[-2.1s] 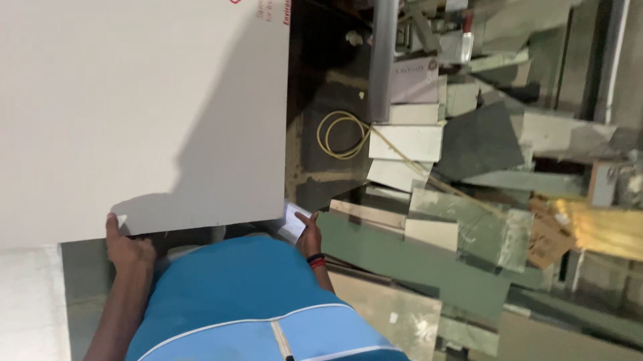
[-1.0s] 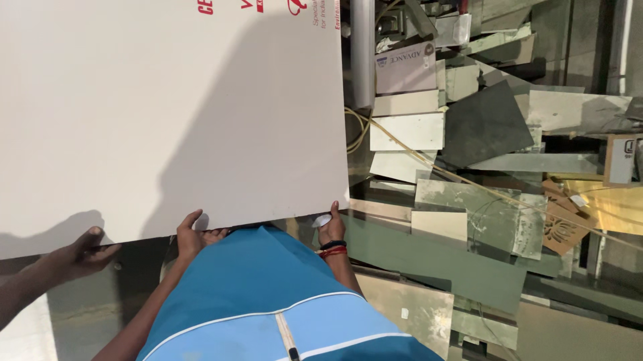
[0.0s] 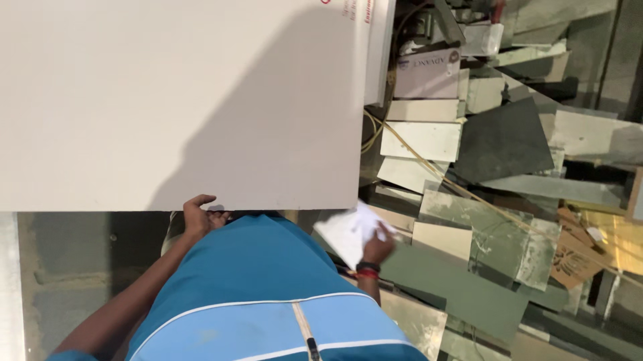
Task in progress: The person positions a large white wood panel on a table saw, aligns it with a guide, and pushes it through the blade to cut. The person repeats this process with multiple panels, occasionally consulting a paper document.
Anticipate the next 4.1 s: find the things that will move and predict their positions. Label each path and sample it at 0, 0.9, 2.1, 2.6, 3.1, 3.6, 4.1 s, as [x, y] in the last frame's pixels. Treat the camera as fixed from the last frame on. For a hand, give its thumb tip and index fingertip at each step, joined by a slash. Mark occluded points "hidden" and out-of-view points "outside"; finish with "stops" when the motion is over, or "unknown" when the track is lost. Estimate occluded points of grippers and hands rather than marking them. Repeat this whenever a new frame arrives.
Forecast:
large white wood panel with red print: [181, 100] outside outside outside outside outside outside
printed white paper sheet: [351, 233] [300, 86] outside outside outside outside outside
left hand: [210, 198]/[216, 200] [206, 126]/[214, 130] outside outside outside outside unknown
right hand: [375, 222]/[377, 215] [279, 130]/[289, 130] outside outside outside outside outside

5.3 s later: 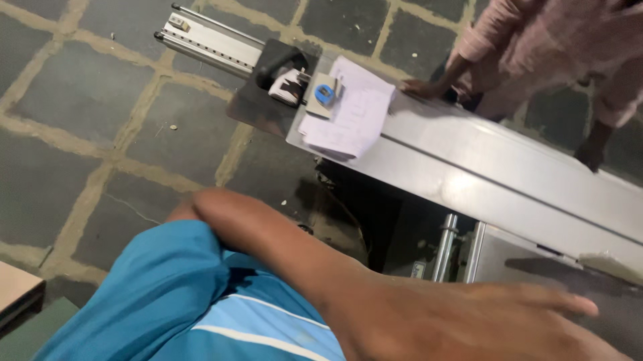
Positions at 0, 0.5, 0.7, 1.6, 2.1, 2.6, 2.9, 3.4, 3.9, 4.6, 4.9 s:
printed white paper sheet: hidden [407, 243] [396, 262] [313, 360] [202, 334] outside outside outside outside outside outside
right hand: [389, 269]/[393, 267] [406, 292]/[409, 289] [411, 304]/[414, 300] outside outside/[170, 356] outside outside outside outside outside outside

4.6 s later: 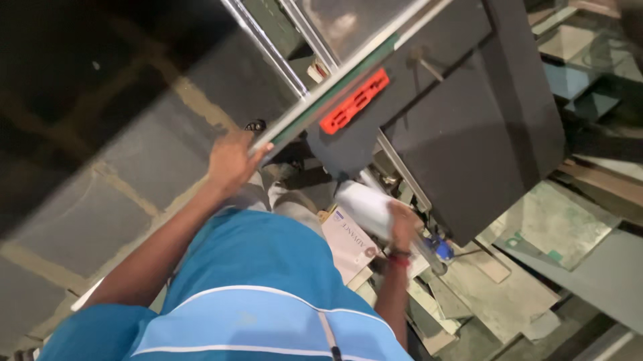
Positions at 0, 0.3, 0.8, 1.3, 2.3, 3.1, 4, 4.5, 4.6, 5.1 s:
printed white paper sheet: [366, 207] [550, 54] outside outside outside outside outside outside outside [349, 73]
aluminium saw guide fence with red clamp: [276, 135] [283, 120] [283, 111] [272, 100] outside outside outside outside outside outside
left hand: [270, 141]/[251, 134] [284, 123]/[262, 114] [284, 117]/[255, 97] [270, 108]/[241, 80] outside outside outside outside outside outside
right hand: [395, 198]/[393, 196] [483, 91]/[491, 79] [439, 25]/[438, 18] [442, 4]/outside outside outside outside outside outside [344, 97]/[335, 90]

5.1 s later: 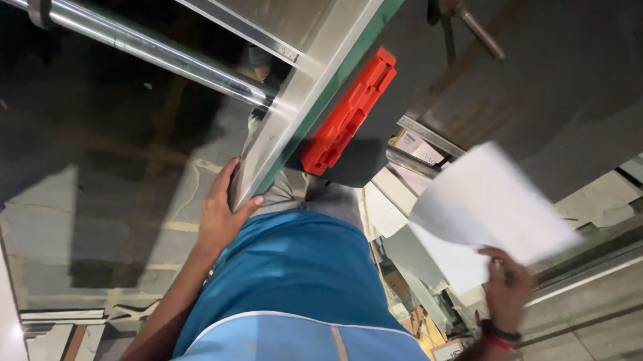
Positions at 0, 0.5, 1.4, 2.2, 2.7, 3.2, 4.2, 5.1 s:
printed white paper sheet: [489, 214] [374, 171] hidden [303, 168] [322, 189] [341, 209] [342, 224] [329, 205]
left hand: [261, 198]/[235, 158] [264, 196]/[229, 155] [207, 211]/[216, 219] [196, 248]/[195, 232] [221, 295]/[192, 292] [220, 275]/[198, 270] [211, 272]/[186, 249] [212, 271]/[184, 250]
right hand: [492, 258]/[483, 248] [356, 166]/[354, 163] [331, 157]/[329, 147] [317, 166]/[314, 154] [353, 198]/[351, 185] [339, 219]/[337, 211] [330, 227]/[328, 223] [320, 213]/[321, 207]

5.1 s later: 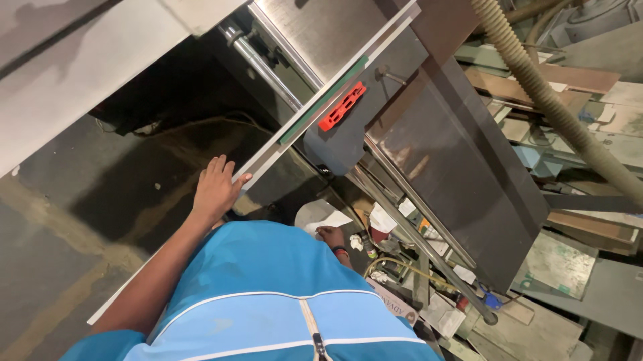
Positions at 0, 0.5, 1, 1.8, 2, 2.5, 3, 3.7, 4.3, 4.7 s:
printed white paper sheet: [321, 218] [320, 218] [319, 219] [310, 210] [308, 203] [301, 175] [251, 126] [235, 147] [230, 159] [233, 169]
left hand: [247, 176]/[230, 162] [247, 176]/[230, 162] [248, 176]/[231, 163] [249, 177]/[233, 165] [248, 177]/[232, 163] [251, 160]/[265, 162] [218, 137]/[219, 117] [193, 161]/[190, 136] [180, 172]/[176, 144] [171, 174]/[184, 146]
right hand: [314, 225]/[314, 223] [313, 227]/[313, 225] [312, 225]/[313, 224] [319, 225]/[313, 218] [327, 222]/[318, 214] [332, 199]/[326, 186] [324, 191]/[324, 177] [298, 180]/[294, 170] [297, 183]/[293, 173] [296, 181]/[291, 165]

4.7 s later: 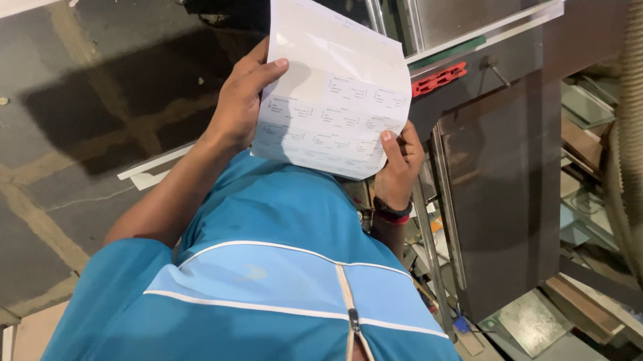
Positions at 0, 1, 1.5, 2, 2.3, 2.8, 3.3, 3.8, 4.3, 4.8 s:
printed white paper sheet: [334, 90] [326, 92] [329, 94] [323, 94] [314, 92] [304, 87] [303, 86] [307, 86] [319, 80] [311, 87]
left hand: [282, 65]/[300, 41] [281, 88]/[293, 55] [279, 101]/[287, 49] [274, 109]/[280, 48] [263, 114]/[266, 50] [258, 110]/[253, 46] [253, 112]/[250, 47] [250, 123]/[248, 55] [257, 135]/[257, 68] [261, 124]/[250, 56]
right hand: [386, 133]/[385, 114] [383, 133]/[381, 115] [384, 133]/[382, 116] [381, 129]/[379, 111] [374, 125]/[373, 107] [367, 120]/[365, 101] [366, 118]/[364, 103] [373, 125]/[370, 112] [382, 124]/[372, 103] [373, 117]/[363, 102]

